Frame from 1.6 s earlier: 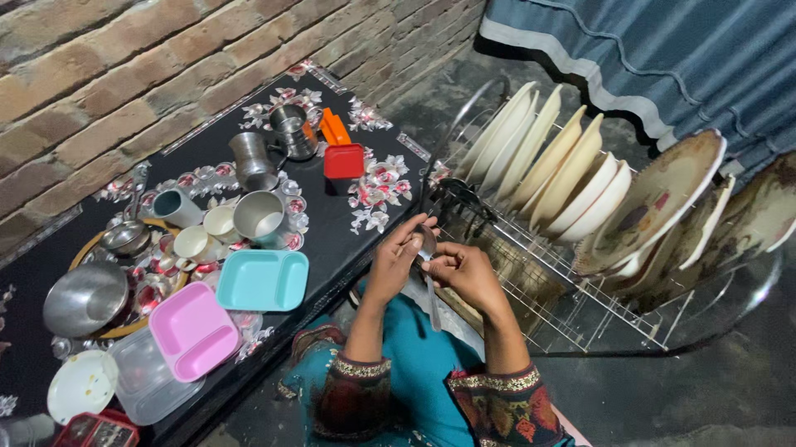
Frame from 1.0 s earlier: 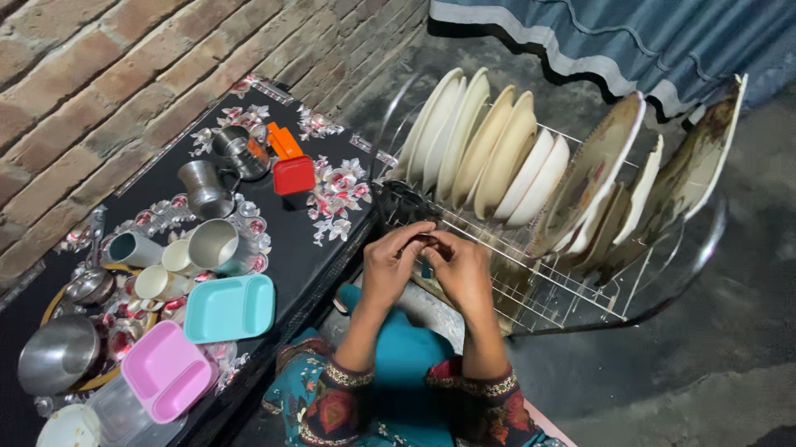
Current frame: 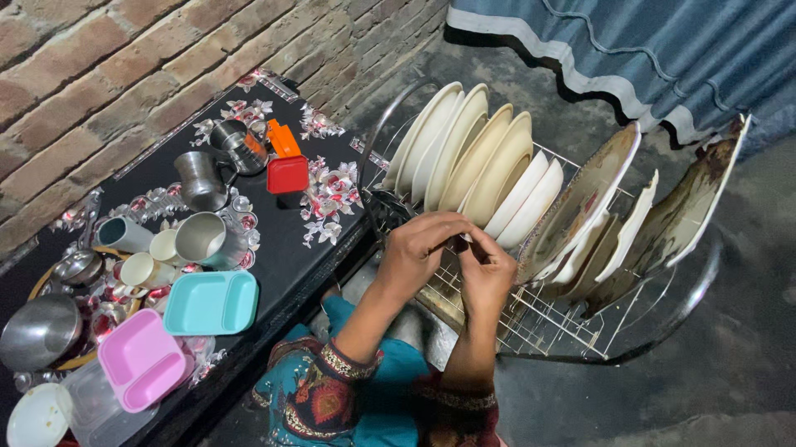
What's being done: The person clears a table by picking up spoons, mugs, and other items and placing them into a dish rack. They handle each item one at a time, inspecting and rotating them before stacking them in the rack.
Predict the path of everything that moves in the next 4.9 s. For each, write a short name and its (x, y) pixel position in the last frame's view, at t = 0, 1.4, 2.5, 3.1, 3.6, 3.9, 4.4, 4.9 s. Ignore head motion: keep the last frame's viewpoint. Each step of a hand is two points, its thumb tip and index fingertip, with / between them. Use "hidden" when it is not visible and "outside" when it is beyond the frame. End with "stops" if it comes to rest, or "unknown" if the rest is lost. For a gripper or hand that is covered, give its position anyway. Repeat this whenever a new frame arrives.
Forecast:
steel spoon: (460, 242) (427, 264) hidden hidden hidden hidden hidden hidden
left hand: (444, 237)/(464, 222) (415, 264)/(428, 250) (404, 261)/(411, 246) (323, 257)/(326, 245) (233, 244)/(236, 238) (189, 229)/(189, 220) (123, 223)/(112, 208) (82, 224)/(73, 208)
right hand: (462, 241)/(469, 225) (434, 267)/(438, 246) (414, 260)/(424, 243) (321, 264)/(325, 239) (236, 249)/(236, 225) (187, 240)/(184, 218) (134, 197)/(120, 188) (111, 158)/(90, 148)

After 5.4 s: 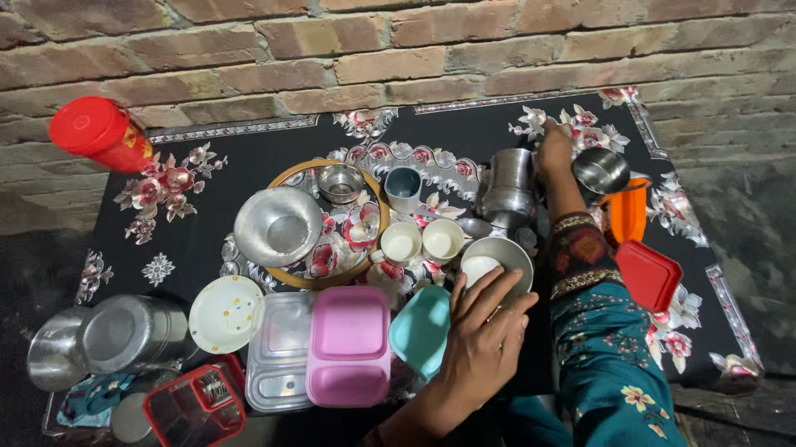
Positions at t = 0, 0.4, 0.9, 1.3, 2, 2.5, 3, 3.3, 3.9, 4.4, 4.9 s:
steel spoon: hidden hidden hidden (537, 149) (551, 214) (575, 320) (571, 389) (575, 394) (581, 416) (574, 399) (572, 418)
left hand: (522, 321)/(532, 298) (532, 326)/(545, 304) (537, 334)/(552, 315) (536, 338)/(551, 323) (573, 357)/(586, 337) (505, 359)/(506, 329) (550, 383)/(512, 337) (514, 359)/(515, 349) (540, 379)/(542, 349) (587, 405)/(560, 353) (560, 382)/(563, 391)
right hand: (539, 128)/(539, 126) (543, 142)/(555, 125) (547, 151)/(564, 135) (547, 143)/(558, 137) (569, 151)/(558, 132) (579, 332)/(574, 318) (583, 392)/(594, 381) (610, 403)/(618, 391) (599, 446)/(598, 418) (593, 424)/(588, 403) (575, 421)/(558, 413)

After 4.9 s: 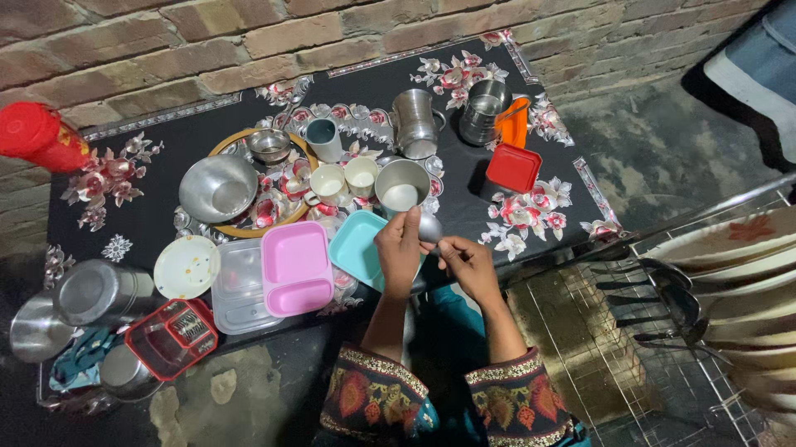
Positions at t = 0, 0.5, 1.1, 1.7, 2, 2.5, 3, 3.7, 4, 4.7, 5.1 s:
steel spoon: (437, 241) (446, 235) (455, 241) (459, 243) (474, 248) (464, 257) (461, 240) (483, 237) (495, 239) (500, 248) (511, 252)
left hand: (416, 210)/(426, 222) (430, 218)/(429, 210) (452, 228)/(447, 209) (454, 220)/(452, 213) (472, 230)/(477, 227) (454, 229)/(458, 227) (435, 219)/(434, 212) (450, 233)/(447, 213) (460, 233)/(457, 219) (468, 243)/(469, 220) (478, 242)/(480, 225)
right hand: (442, 245)/(435, 248) (445, 244)/(446, 235) (460, 246)/(459, 234) (462, 251)/(458, 243) (474, 249)/(467, 253) (469, 265)/(459, 252) (499, 262)/(494, 251) (534, 246)/(537, 233) (555, 246)/(550, 234) (566, 258)/(559, 243) (573, 272)/(564, 255)

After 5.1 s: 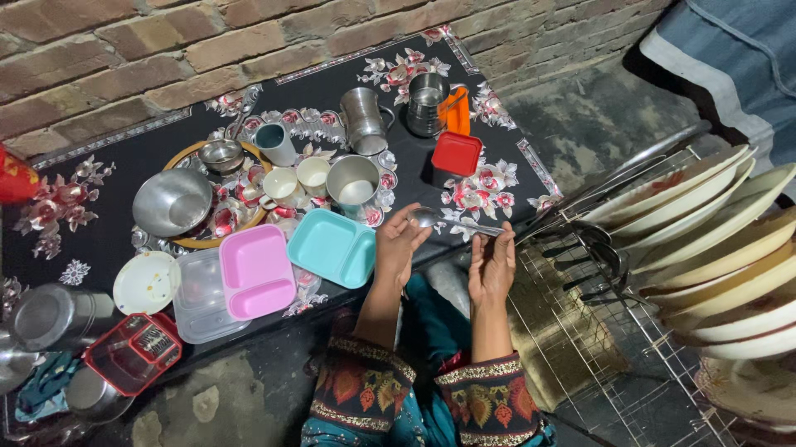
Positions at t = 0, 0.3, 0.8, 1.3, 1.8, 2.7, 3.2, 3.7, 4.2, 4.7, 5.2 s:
steel spoon: (453, 223) (465, 232) (482, 235) (502, 254) (530, 287) outside outside outside outside outside (772, 424)
left hand: (419, 217)/(421, 201) (425, 218)/(427, 203) (431, 220)/(438, 210) (435, 222)/(437, 211) (447, 232)/(445, 206) (563, 269)/(568, 250) (618, 285)/(628, 271) (692, 337)/(742, 338) (671, 346)/(707, 345) (651, 337)/(677, 337) (532, 273)/(542, 269)
right hand: (510, 235)/(504, 223) (514, 239)/(506, 230) (514, 239)/(507, 231) (520, 252)/(519, 241) (520, 285)/(521, 273) (624, 327)/(628, 315) (648, 349)/(656, 342) (659, 373)/(683, 379) (661, 377)/(681, 379) (655, 370)/(673, 373) (569, 309)/(569, 310)

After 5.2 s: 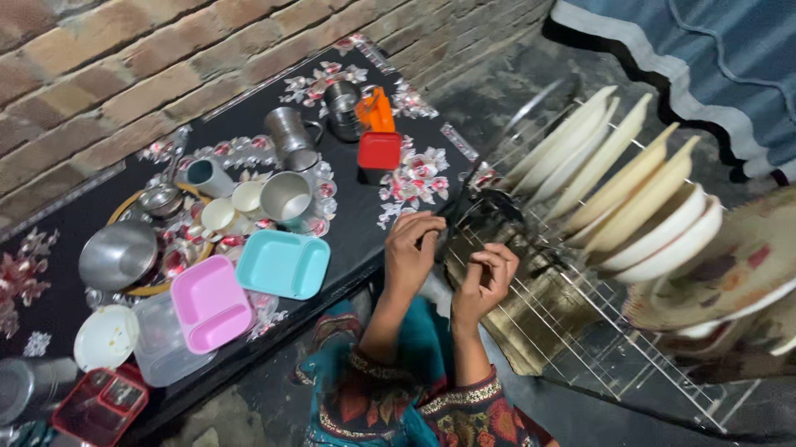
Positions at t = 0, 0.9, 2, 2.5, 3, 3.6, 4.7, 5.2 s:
steel spoon: (542, 267) (498, 246) stops
white ceramic mug with handle: (221, 217) (221, 217) (221, 217) (211, 203) (231, 204) (340, 224) (371, 208) (388, 214)
left hand: (433, 231)/(440, 225) (274, 224)/(275, 217) (192, 257)/(192, 247) (185, 255)/(185, 247) (161, 255)/(153, 244) (297, 225)/(290, 204) (366, 228)/(365, 217) (363, 238)/(363, 222)
right hand: (477, 257)/(475, 258) (292, 213)/(284, 209) (196, 231)/(182, 213) (195, 219)/(194, 218) (223, 187)/(222, 198) (348, 198)/(331, 200) (384, 194)/(367, 191) (402, 193)/(379, 184)

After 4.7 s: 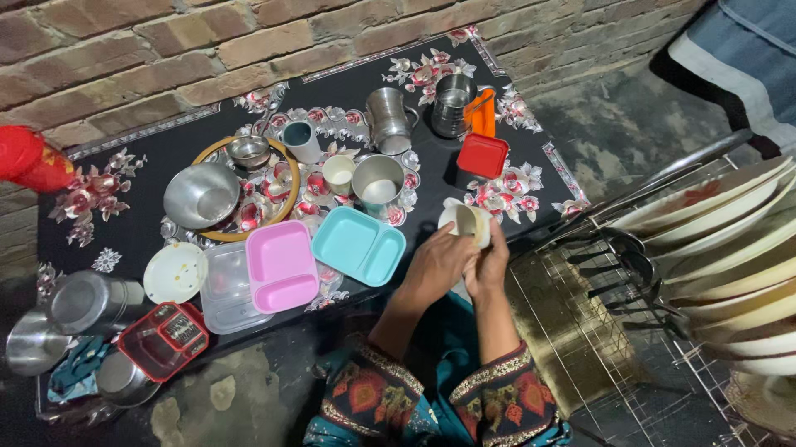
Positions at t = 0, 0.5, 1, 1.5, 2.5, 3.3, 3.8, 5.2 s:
white ceramic mug with handle: (469, 226) (486, 237) (481, 232) (466, 224) (453, 218) (454, 225) (453, 243) (477, 243)
left hand: (475, 254)/(476, 241) (470, 264)/(475, 247) (490, 259)/(488, 250) (459, 253)/(464, 237) (448, 243)/(448, 236) (454, 253)/(452, 246) (441, 238)/(444, 235) (467, 237)/(464, 214)
right hand: (497, 221)/(477, 212) (515, 224)/(490, 207) (512, 235)/(508, 211) (494, 216)/(470, 211) (456, 227)/(468, 200) (460, 224)/(460, 208) (472, 216)/(451, 212) (498, 221)/(482, 216)

